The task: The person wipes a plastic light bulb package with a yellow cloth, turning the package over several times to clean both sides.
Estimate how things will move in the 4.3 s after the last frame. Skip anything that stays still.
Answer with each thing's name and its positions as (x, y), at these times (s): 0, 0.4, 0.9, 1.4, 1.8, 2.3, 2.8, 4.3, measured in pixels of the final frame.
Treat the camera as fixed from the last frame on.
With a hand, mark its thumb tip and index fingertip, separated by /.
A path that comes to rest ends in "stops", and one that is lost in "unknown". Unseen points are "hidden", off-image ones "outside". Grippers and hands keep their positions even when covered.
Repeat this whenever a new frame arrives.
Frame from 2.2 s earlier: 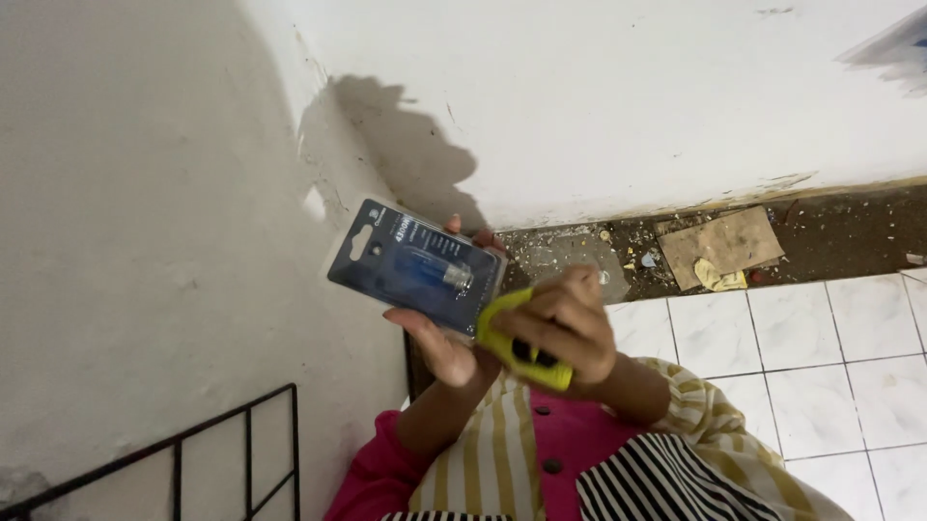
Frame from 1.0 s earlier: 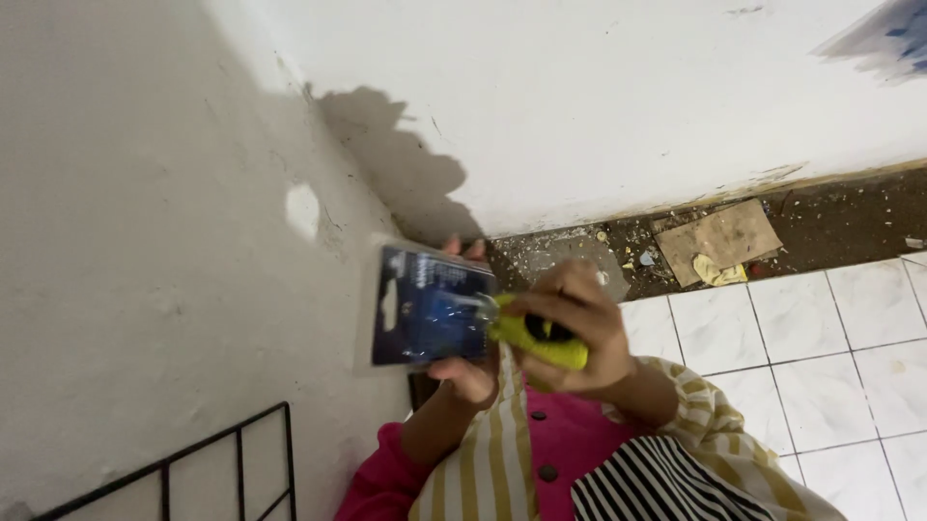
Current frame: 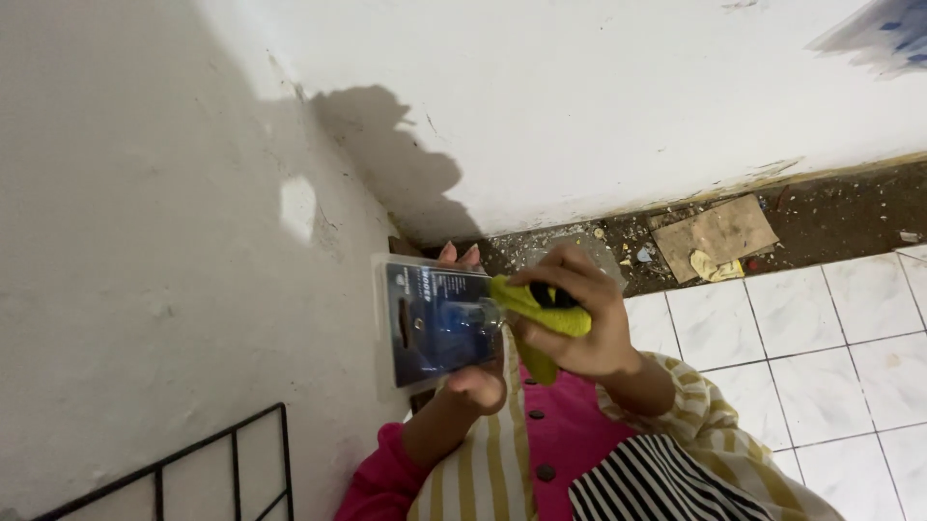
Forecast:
blue light bulb blister package: (440, 321) (451, 280) (477, 278) (486, 272) (480, 271) (494, 270) (503, 278) (499, 263)
yellow cloth with black trim: (540, 314) (549, 310) (561, 301) (567, 285) (563, 279) (569, 280) (562, 293) (562, 312)
left hand: (426, 388)/(418, 247) (422, 370)/(451, 239) (473, 324)/(492, 275) (466, 311)/(495, 270) (458, 302)/(485, 259) (484, 311)/(511, 288) (510, 334)/(516, 263) (494, 320)/(499, 244)
right hand: (515, 313)/(513, 283) (525, 324)/(521, 288) (525, 328)/(522, 296) (531, 303)/(529, 268) (528, 291)/(527, 254) (538, 294)/(530, 260) (536, 317)/(524, 278) (533, 345)/(517, 308)

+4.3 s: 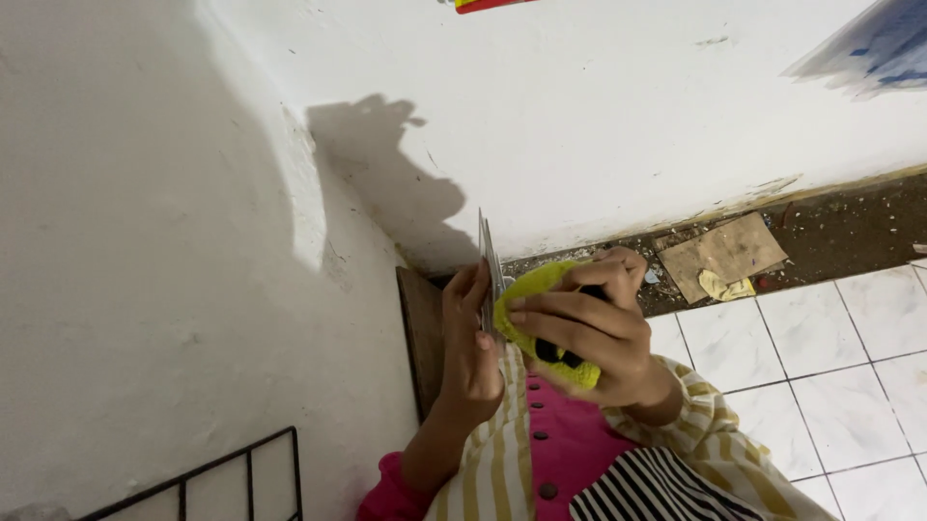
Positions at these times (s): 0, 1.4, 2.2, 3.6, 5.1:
blue light bulb blister package: (491, 282) (507, 296) (512, 319) (479, 304) (495, 305)
yellow cloth with black trim: (547, 324) (559, 330) (573, 284) (560, 324) (557, 316)
left hand: (488, 336)/(491, 264) (513, 354)/(520, 281) (482, 383)/(533, 323) (450, 354)/(479, 277) (496, 385)/(498, 284)
right hand: (522, 357)/(506, 322) (531, 373)/(539, 336) (551, 292)/(563, 255) (530, 356)/(536, 316) (525, 334)/(537, 305)

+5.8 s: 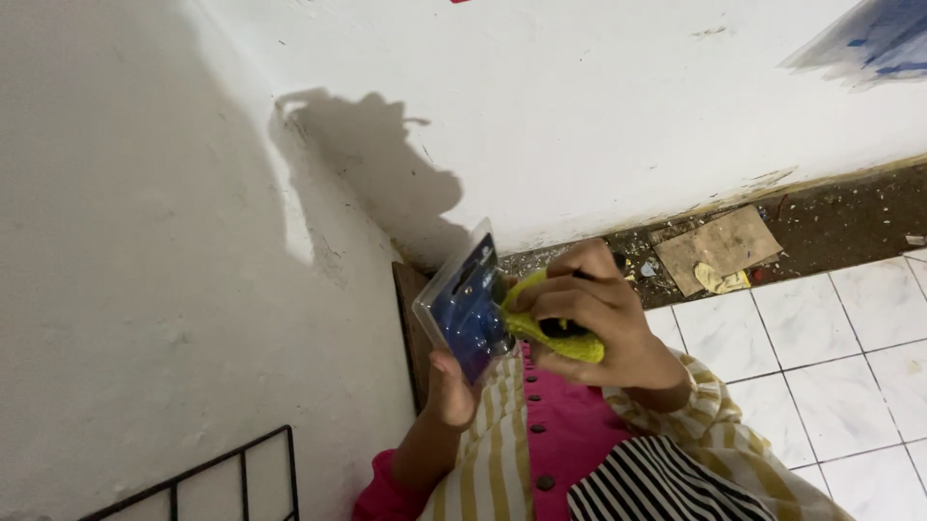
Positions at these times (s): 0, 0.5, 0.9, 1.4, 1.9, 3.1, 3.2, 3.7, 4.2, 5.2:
blue light bulb blister package: (468, 305) (489, 297) (501, 292) (505, 293) (492, 283) (463, 279) (456, 278) (447, 280) (465, 283) (483, 282)
yellow cloth with black trim: (550, 317) (559, 303) (560, 299) (565, 298) (552, 304) (550, 288) (563, 288) (581, 296) (564, 312) (569, 303)
left hand: (440, 352)/(485, 265) (473, 353)/(501, 275) (514, 353)/(504, 277) (525, 342)/(501, 269) (510, 333)/(492, 266) (460, 334)/(448, 305) (414, 308)/(448, 250) (396, 321)/(441, 251) (430, 332)/(464, 252) (454, 323)/(485, 265)
right hand: (520, 337)/(526, 320) (533, 306)/(534, 303) (528, 303)/(532, 295) (527, 305)/(527, 289) (516, 319)/(522, 294) (530, 293)/(567, 233) (540, 291)/(585, 232) (564, 302)/(589, 246) (552, 308)/(559, 266) (558, 306)/(564, 259)

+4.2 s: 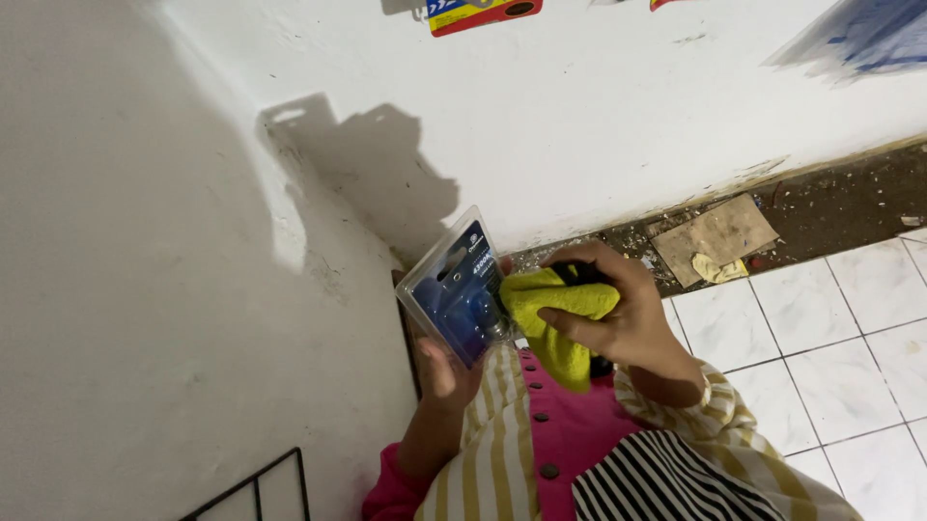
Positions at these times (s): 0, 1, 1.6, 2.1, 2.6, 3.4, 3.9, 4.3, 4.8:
blue light bulb blister package: (456, 291) (475, 287) (498, 299) (508, 298) (512, 299) (513, 315) (513, 304) (506, 271) (472, 269)
yellow cloth with black trim: (558, 314) (563, 305) (552, 276) (567, 287) (596, 300) (593, 261) (580, 256) (540, 318) (513, 312)
left hand: (423, 343)/(455, 259) (449, 330)/(477, 269) (470, 340)/(500, 286) (491, 341)/(521, 292) (503, 350)/(512, 295) (485, 364)/(518, 310) (484, 352)/(516, 296) (480, 321)/(503, 278) (465, 305)/(476, 266)
right hand: (546, 310)/(550, 268) (552, 307)/(556, 261) (542, 323)/(529, 280) (557, 312)/(543, 286) (595, 320)/(570, 287) (587, 272)/(569, 243) (569, 266)/(564, 228) (536, 321)/(516, 284) (502, 318)/(493, 289)

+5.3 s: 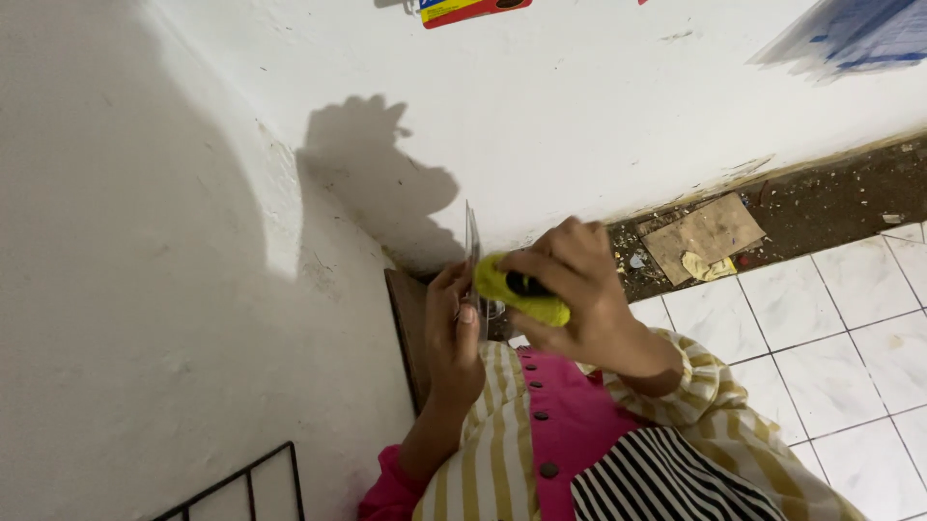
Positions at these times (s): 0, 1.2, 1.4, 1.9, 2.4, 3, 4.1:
blue light bulb blister package: (475, 271) (479, 282) (473, 279) (490, 277) (455, 273) (431, 288) (419, 295)
yellow cloth with black trim: (520, 291) (527, 304) (520, 330) (536, 311) (521, 354) stops
left hand: (468, 307)/(481, 270) (476, 316)/(492, 279) (466, 309)/(481, 274) (487, 310)/(500, 278) (439, 315)/(469, 278) (406, 344)/(405, 273) (386, 349)/(426, 273)
right hand: (509, 305)/(505, 262) (511, 316)/(511, 273) (502, 349)/(500, 306) (519, 322)/(518, 279) (508, 368)/(501, 338) (502, 358)/(499, 327) (492, 355)/(491, 325)

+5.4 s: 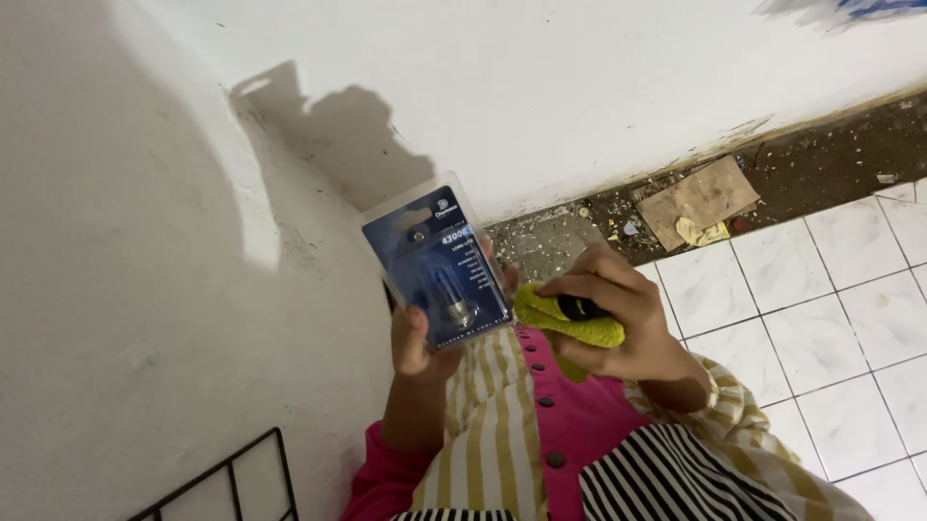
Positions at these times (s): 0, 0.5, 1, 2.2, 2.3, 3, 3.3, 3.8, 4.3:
blue light bulb blister package: (436, 263) (466, 291) (447, 277) (471, 281) (461, 276) (450, 269) (454, 266) (458, 259) (426, 265)
yellow cloth with black trim: (568, 318) (567, 303) (554, 309) (557, 260) (554, 282) (574, 279) (545, 281) (540, 293) (537, 308)
left hand: (410, 298)/(438, 222) (457, 332)/(469, 308) (441, 320)/(443, 278) (481, 316)/(470, 334) (465, 305)/(461, 329) (476, 306)/(466, 282) (485, 312)/(482, 301) (488, 299)/(479, 312) (454, 315)/(440, 269)
right hand: (545, 320)/(546, 295) (543, 328)/(549, 279) (528, 323)/(528, 293) (536, 285)/(534, 245) (532, 309)/(524, 280) (553, 296)/(550, 270) (528, 309)/(520, 274) (526, 315)/(514, 291) (514, 319)/(512, 278)

